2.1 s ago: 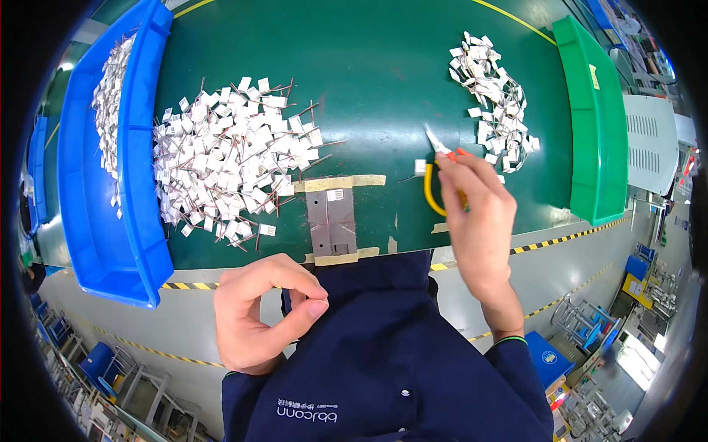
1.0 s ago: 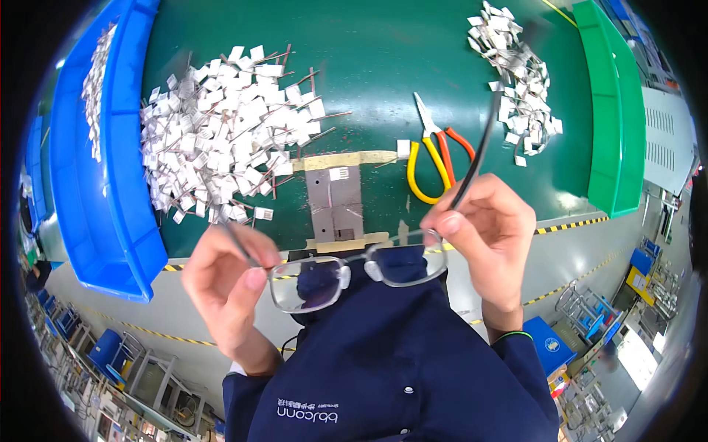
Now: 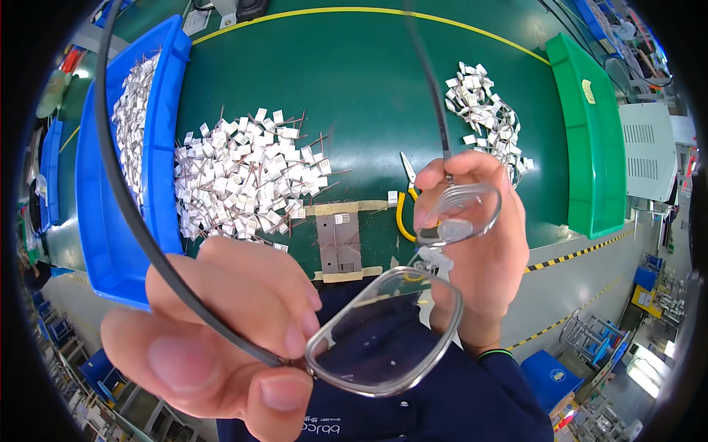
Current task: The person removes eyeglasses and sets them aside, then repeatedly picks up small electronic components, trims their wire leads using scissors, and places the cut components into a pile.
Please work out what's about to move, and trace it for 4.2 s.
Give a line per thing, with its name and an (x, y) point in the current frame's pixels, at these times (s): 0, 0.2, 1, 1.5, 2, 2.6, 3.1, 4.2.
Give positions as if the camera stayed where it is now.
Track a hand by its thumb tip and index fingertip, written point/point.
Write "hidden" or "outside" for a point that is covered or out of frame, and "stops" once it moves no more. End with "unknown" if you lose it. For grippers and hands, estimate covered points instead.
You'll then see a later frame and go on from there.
eyeglasses: (426, 265) (428, 244) (604, 273) (630, 313) (608, 290) (577, 307) (560, 291) (394, 225)
left hand: (301, 415)/(168, 335) (383, 355)/(446, 294) (552, 411)/(637, 361) (553, 399)/(602, 341) (559, 389)/(574, 312) (543, 379)/(546, 290) (531, 395)/(530, 268) (310, 373)/(425, 204)
right hand: (493, 177)/(456, 155) (464, 164)/(444, 136) (629, 115)/(621, 93) (662, 166)/(664, 145) (649, 166)/(655, 160) (638, 185)/(651, 203) (628, 181)/(640, 181) (507, 210)/(514, 193)

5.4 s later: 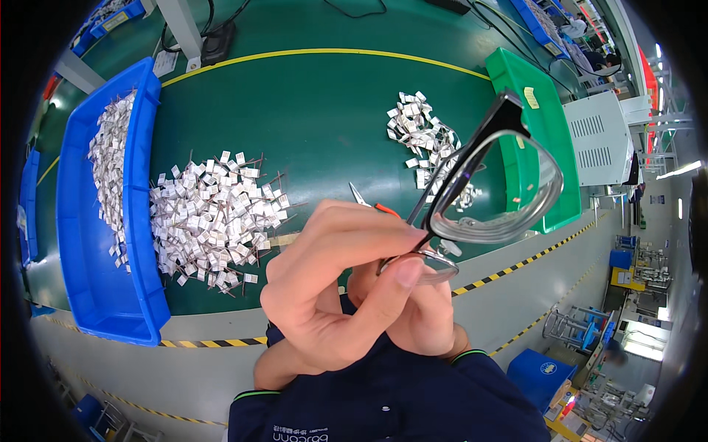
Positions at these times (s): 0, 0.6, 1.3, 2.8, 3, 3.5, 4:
eyeglasses: (442, 234) (450, 271) (443, 274) (307, 287) (307, 285) (344, 277) (385, 269)
left hand: (407, 261)/(405, 237) (402, 289)/(401, 267) (406, 292)/(388, 263) (222, 252)/(240, 237) (225, 244)/(244, 232) (239, 312)/(255, 276) (321, 320)/(343, 292)
right hand: (397, 271)/(377, 234) (392, 308)/(373, 256) (409, 281)/(373, 261) (386, 306)/(393, 271) (384, 309)/(388, 276) (409, 226)/(402, 217) (420, 212)/(411, 205)

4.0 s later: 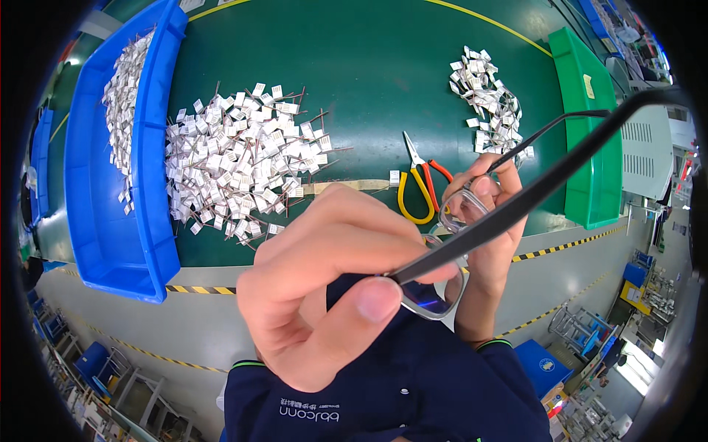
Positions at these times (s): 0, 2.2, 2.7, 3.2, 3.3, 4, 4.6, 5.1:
right hand: (485, 179)/(475, 170) (615, 300)/(606, 298) (515, 304)/(533, 266) (480, 253)/(487, 241) (487, 236)/(486, 224) (439, 240)/(442, 230) (425, 271)/(360, 252) (430, 314)/(357, 256)

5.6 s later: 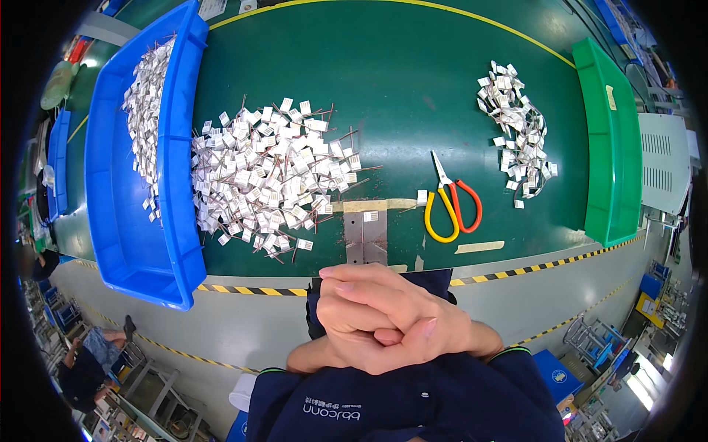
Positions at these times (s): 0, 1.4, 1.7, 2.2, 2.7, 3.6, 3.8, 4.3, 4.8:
scissors with yellow and orange handles: (449, 196) (449, 196) (453, 197) (473, 197) (445, 205) (420, 219) (412, 223) (413, 227) (406, 241)
small white component with wire leads: (371, 217) (371, 217) (371, 217) (371, 217) (372, 216) (386, 234) (383, 232) (382, 232) (378, 242)
left hand: (416, 313)/(396, 308) (381, 244)/(392, 240) (403, 207)/(410, 190) (337, 223)/(335, 206) (351, 237)/(352, 225) (380, 246)/(375, 229) (374, 244)/(372, 231) (371, 240)/(369, 228) (366, 235)/(364, 232)
right hand: (394, 339)/(349, 292) (461, 211)/(474, 187) (461, 212)/(472, 184) (469, 206)/(483, 172) (440, 213)/(453, 178) (398, 236)/(416, 185) (391, 237)/(409, 184) (386, 240)/(409, 182) (382, 253)/(406, 195)

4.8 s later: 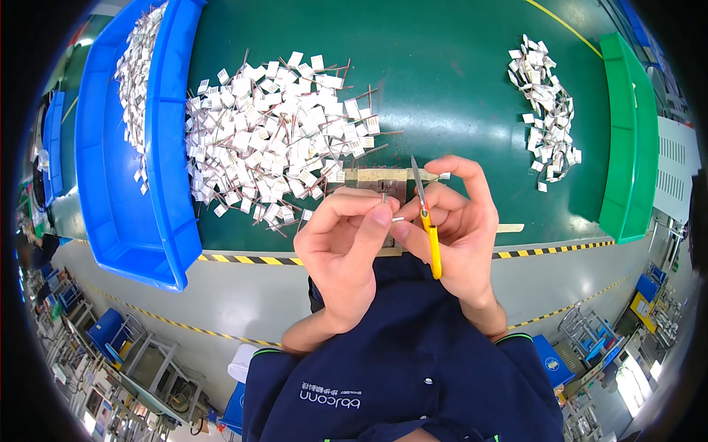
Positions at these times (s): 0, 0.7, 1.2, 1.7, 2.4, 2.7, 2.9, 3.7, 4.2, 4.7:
scissors with yellow and orange handles: (427, 219) (428, 229) (440, 237) (440, 249) (433, 248) (447, 241) (486, 202) (479, 168) (444, 203) (444, 209)
small white component with wire leads: (396, 219) (387, 241) (384, 253) (385, 261) (380, 262) (378, 260) (380, 259) hidden hidden hidden
small white component with wire leads: (445, 175) (445, 175) (445, 175) (445, 175) (445, 175) (445, 175) (445, 175) (450, 177) (403, 211) (402, 214)
left hand: (382, 210)/(380, 206) (378, 224)/(373, 226) (384, 237)/(374, 241) (382, 244)/(374, 246) (377, 244)/(370, 247) (375, 241)/(365, 244) (372, 240)/(367, 246) (284, 193)/(247, 176) (393, 224)/(390, 211) (390, 221)/(386, 208)
right hand: (398, 230)/(428, 167) (410, 254)/(416, 187) (437, 247)/(424, 219) (434, 249)/(419, 236) (432, 249)/(417, 235) (449, 240)/(432, 228) (478, 212)/(464, 188) (457, 175)/(467, 144) (416, 213)/(427, 176) (412, 217)/(427, 175)

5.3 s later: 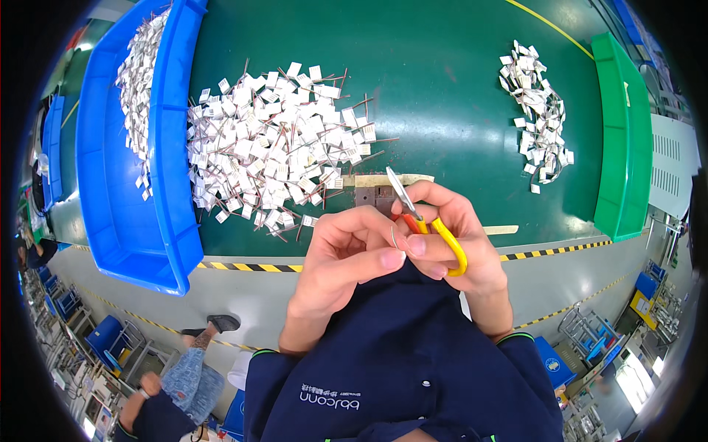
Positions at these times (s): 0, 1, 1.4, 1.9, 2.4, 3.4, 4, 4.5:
scissors with yellow and orange handles: (425, 224) (426, 234) (443, 218) (434, 232) (431, 242) (449, 247) (445, 245) (457, 226)
small white component with wire leads: (400, 245) (398, 261) (399, 226) (395, 226) (390, 237) (395, 261) stops
left hand: (396, 253)/(397, 243) (355, 217)/(356, 207) (391, 241)/(387, 222) (383, 227)/(384, 217) (380, 229)/(379, 221) (390, 241)/(386, 239) stops
right hand: (411, 247)/(402, 210) (408, 256)/(400, 220) (410, 226)/(425, 194) (402, 237)/(422, 201) (398, 248)/(419, 211) (442, 251)/(428, 236) (443, 255)/(428, 232) (447, 237)/(437, 222)

